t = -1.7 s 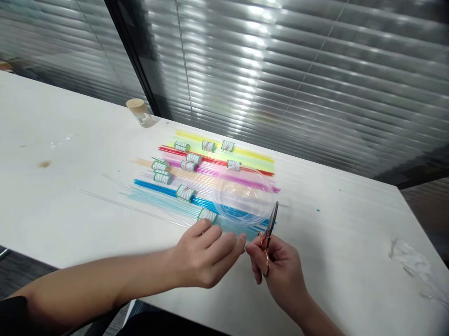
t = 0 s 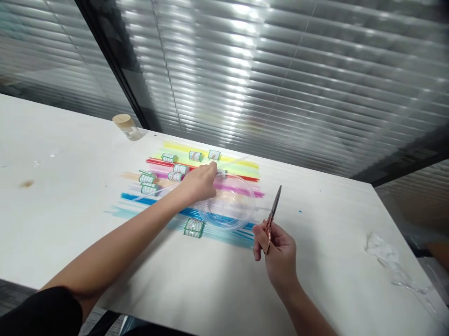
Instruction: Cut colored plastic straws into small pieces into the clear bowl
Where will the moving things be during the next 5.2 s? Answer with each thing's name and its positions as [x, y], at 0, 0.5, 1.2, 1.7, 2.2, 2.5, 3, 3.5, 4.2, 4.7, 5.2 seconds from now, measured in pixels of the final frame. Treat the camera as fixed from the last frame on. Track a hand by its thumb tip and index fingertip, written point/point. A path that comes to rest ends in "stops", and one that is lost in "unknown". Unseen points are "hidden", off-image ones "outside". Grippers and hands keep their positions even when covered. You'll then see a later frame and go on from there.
rose-gold handled scissors: [269, 222] [267, 221] [249, 222] [255, 224] [231, 241] [230, 235] [231, 235] [230, 235] [232, 237] [227, 239] [226, 238]
bunch of clear plastic straws: [196, 177] [197, 180] [192, 172] [171, 190] [164, 200] [168, 202] [168, 203] stops
left hand: [211, 188]/[215, 178] [210, 187]/[217, 180] [215, 172]/[214, 172] [188, 193]/[192, 195] [184, 205]/[187, 205] [188, 211]/[191, 209] [186, 211]/[187, 215] [186, 211]/[187, 215] [187, 210]/[186, 214] [191, 213]/[190, 218] [191, 213]/[189, 218]
right hand: [255, 224]/[256, 238] [252, 224]/[253, 238] [248, 232]/[249, 244] [246, 233]/[253, 227] [221, 249]/[223, 258] [218, 243]/[219, 249] [218, 245]/[221, 249] [217, 244]/[221, 254] [220, 247]/[221, 260] [213, 249]/[217, 261] [211, 246]/[218, 261]

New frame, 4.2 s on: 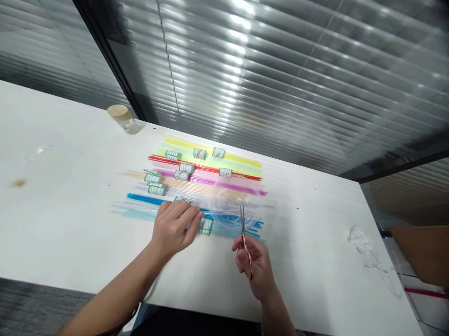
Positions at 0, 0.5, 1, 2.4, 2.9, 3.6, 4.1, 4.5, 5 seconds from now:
rose-gold handled scissors: [243, 237] [238, 238] [237, 237] [233, 243] [233, 241] [232, 243] [233, 241] [283, 187] [265, 180]
left hand: [200, 212]/[199, 216] [204, 215]/[203, 220] [203, 214]/[201, 219] [208, 217]/[206, 220] [210, 216]/[208, 221] [213, 219]/[211, 222] [212, 217]/[210, 220] [206, 214]/[208, 215] [204, 211]/[207, 212]
right hand: [235, 247]/[233, 256] [228, 249]/[230, 257] [226, 245]/[230, 256] [223, 254]/[228, 263] [221, 248]/[227, 261] [221, 253]/[228, 264] [220, 250]/[229, 265] [273, 193]/[271, 195] [266, 187]/[263, 187]

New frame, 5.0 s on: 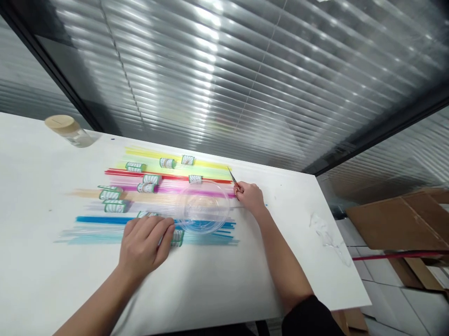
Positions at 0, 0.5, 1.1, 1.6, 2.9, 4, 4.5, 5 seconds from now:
rose-gold handled scissors: [236, 184] [282, 192] [277, 190] [281, 191] [208, 225] [215, 250] [214, 244] [213, 243]
bunch of clear plastic straws: [146, 221] [147, 221] [148, 221] [145, 222] [139, 232] [142, 222] stops
left hand: [171, 224]/[174, 224] [172, 224]/[174, 225] [172, 224]/[175, 224] [168, 226]/[176, 220] [166, 237]/[182, 219] [157, 226]/[159, 232] stops
right hand: [238, 190]/[236, 191] [277, 195]/[279, 200] [274, 197]/[277, 199] [272, 196]/[273, 200] [199, 231]/[204, 244] [198, 261]/[209, 270] [200, 253]/[209, 265] [200, 249]/[209, 264]

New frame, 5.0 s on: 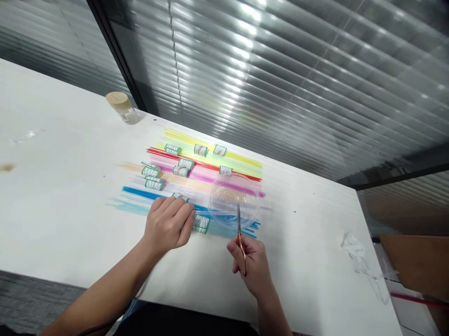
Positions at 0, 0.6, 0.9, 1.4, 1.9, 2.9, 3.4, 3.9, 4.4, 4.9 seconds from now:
right hand: [227, 241]/[232, 256] [226, 240]/[232, 257] [228, 244]/[232, 260] [226, 249]/[232, 262] [225, 246]/[232, 259] [226, 248]/[234, 262] [229, 248]/[234, 261] [239, 246]/[235, 263] [232, 249]/[233, 265] [224, 252]/[232, 264]

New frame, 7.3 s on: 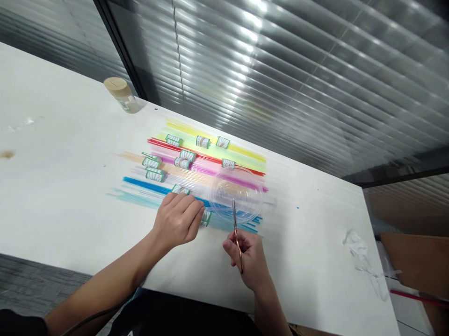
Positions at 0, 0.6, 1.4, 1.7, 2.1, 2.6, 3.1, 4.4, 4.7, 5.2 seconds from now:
rose-gold handled scissors: [236, 233] [235, 232] [262, 226] stops
bunch of clear plastic straws: [182, 199] [183, 199] [209, 160] [218, 163] [219, 161] [223, 158] [222, 153] [216, 156] [217, 149] [221, 153]
left hand: [201, 208]/[201, 212] [201, 207]/[201, 212] [232, 200]/[238, 153] [225, 207]/[252, 160] [226, 205]/[248, 158] [225, 204]/[250, 153] [239, 175]/[253, 158] [237, 180]/[234, 180] [224, 174]/[248, 155] [225, 174]/[254, 155]
right hand: [220, 240]/[231, 254] [219, 238]/[231, 253] [250, 224]/[248, 238] [251, 224]/[247, 237] [248, 225]/[246, 238] stops

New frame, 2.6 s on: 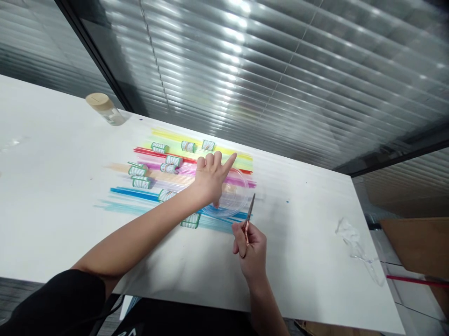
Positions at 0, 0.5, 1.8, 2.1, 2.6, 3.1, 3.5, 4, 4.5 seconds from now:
bunch of clear plastic straws: [208, 161] [203, 156] [198, 159] [200, 152] [204, 156] [202, 153] [203, 155] stops
left hand: [214, 206]/[234, 154] [223, 175]/[234, 157] [220, 180]/[219, 181] [209, 176]/[230, 155] [211, 176]/[236, 154] [206, 174]/[235, 153] [206, 175]/[234, 156] [204, 177]/[232, 152] [204, 178]/[231, 155]

